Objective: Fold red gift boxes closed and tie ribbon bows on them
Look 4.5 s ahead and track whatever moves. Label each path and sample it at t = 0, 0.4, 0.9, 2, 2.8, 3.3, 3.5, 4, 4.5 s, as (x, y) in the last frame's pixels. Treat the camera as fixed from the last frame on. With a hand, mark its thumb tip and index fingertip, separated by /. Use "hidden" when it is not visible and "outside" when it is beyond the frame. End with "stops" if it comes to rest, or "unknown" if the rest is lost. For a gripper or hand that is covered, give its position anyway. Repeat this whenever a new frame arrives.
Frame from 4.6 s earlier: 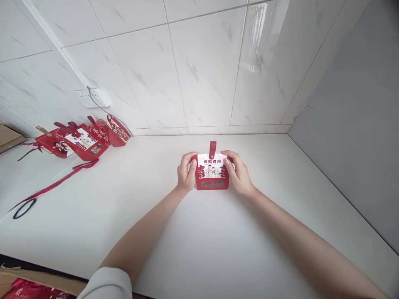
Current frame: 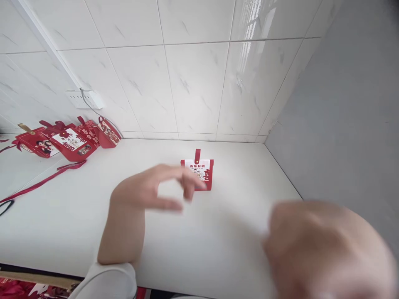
red gift box with white card and loop handle: (198, 175) (197, 174) (196, 176) (207, 169) (197, 159) (203, 155) (204, 154) (202, 159) (198, 168)
left hand: (184, 213)/(198, 195) (188, 162)/(194, 165) (186, 164)/(196, 164) (204, 174)/(191, 154) (196, 163)/(190, 154) (202, 169)/(192, 154) (201, 167)/(193, 155) (197, 169)/(197, 161) (195, 180)/(193, 181)
right hand: (271, 295)/(248, 268) (215, 157)/(209, 159) (208, 161)/(203, 164) (227, 171)/(226, 172) (203, 166)/(207, 173) (211, 164)/(209, 171) (212, 164)/(210, 173) (207, 167)/(210, 174) (205, 177)/(207, 183)

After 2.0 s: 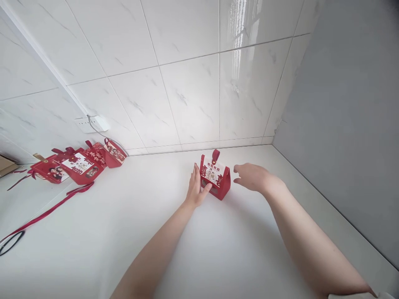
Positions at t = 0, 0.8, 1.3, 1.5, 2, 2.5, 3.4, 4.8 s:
red gift box with white card and loop handle: (215, 179) (204, 168) (209, 163) (210, 163) (208, 168) (205, 178) stops
left hand: (212, 184)/(196, 164) (202, 173)/(196, 164) (210, 179)/(197, 164) (209, 177)/(199, 164) (204, 179)/(204, 170) (204, 191)/(202, 192) (204, 192)/(203, 197) (204, 190)/(202, 199)
right hand: (238, 179)/(236, 179) (211, 175)/(216, 183) (219, 172)/(218, 181) (220, 172)/(219, 182) (215, 176)/(219, 184) (214, 188)/(217, 194) (217, 191)/(218, 193) (216, 190)/(220, 196)

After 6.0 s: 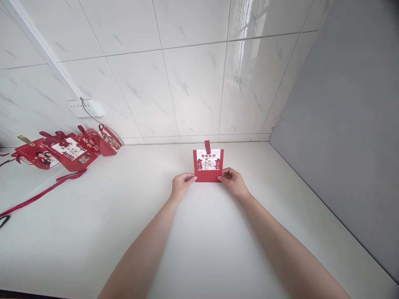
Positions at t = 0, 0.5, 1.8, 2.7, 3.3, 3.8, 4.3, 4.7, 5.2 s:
red gift box with white card and loop handle: (208, 165) (201, 169) (202, 168) (204, 165) (205, 168) (209, 174) stops
left hand: (197, 178)/(196, 177) (193, 176)/(185, 160) (197, 178)/(190, 166) (192, 175)/(192, 176) (198, 175)/(190, 164) (205, 184)/(200, 175) (206, 184)/(201, 175) (202, 180)/(201, 170) (200, 179)/(201, 168)
right hand: (218, 176)/(221, 174) (217, 183)/(217, 191) (214, 180)/(218, 189) (219, 173)/(216, 175) (214, 178)/(211, 168) (211, 160)/(214, 155) (211, 159)/(213, 157) (213, 154)/(213, 152) (213, 156)/(213, 160)

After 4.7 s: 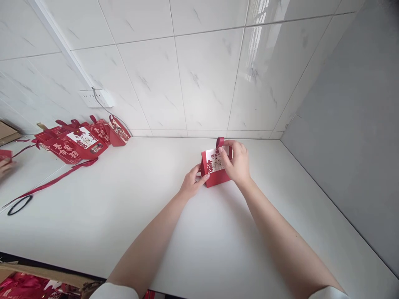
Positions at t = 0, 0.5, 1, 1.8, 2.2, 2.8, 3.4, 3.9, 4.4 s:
red gift box with white card and loop handle: (216, 167) (217, 169) (218, 170) (220, 170) (220, 171) (203, 158) (205, 162) (202, 158) (206, 158)
left hand: (209, 175)/(207, 164) (206, 173)/(208, 163) (208, 174)/(209, 164) (211, 177)/(210, 167) (211, 178)/(209, 167) (193, 163)/(193, 161) (201, 168)/(196, 159) (191, 163)/(190, 162) (192, 164)/(193, 162)
right hand: (222, 149)/(222, 147) (222, 151)/(221, 155) (223, 150)/(223, 150) (224, 154)/(218, 152) (233, 154)/(225, 155) (216, 164)/(214, 155) (214, 167)/(213, 163) (212, 171)/(214, 153) (214, 166)/(216, 153)

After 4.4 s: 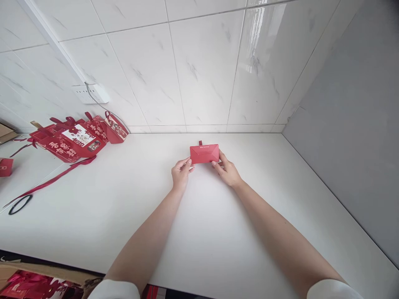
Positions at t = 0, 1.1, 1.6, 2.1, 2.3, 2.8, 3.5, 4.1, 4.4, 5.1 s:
red gift box with white card and loop handle: (204, 154) (207, 155) (209, 153) (211, 154) (213, 154) (208, 165) (205, 166) (206, 166) (206, 166) (193, 168)
left hand: (191, 160)/(191, 158) (192, 161)/(194, 162) (191, 159)/(200, 158) (194, 161)/(202, 159) (197, 162)/(203, 157) (199, 168)/(190, 152) (190, 159)/(188, 149) (194, 161)/(192, 146) (197, 161)/(196, 148) (166, 156)/(172, 146)

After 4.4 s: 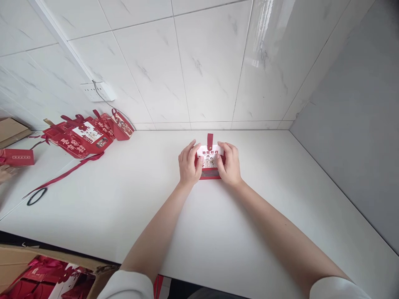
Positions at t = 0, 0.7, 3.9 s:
red gift box with white card and loop handle: (210, 162) (198, 164) outside
left hand: (201, 157)/(200, 144) (171, 151)/(177, 142) outside
right hand: (219, 156)/(218, 143) (219, 159)/(209, 157) (226, 166)/(223, 168)

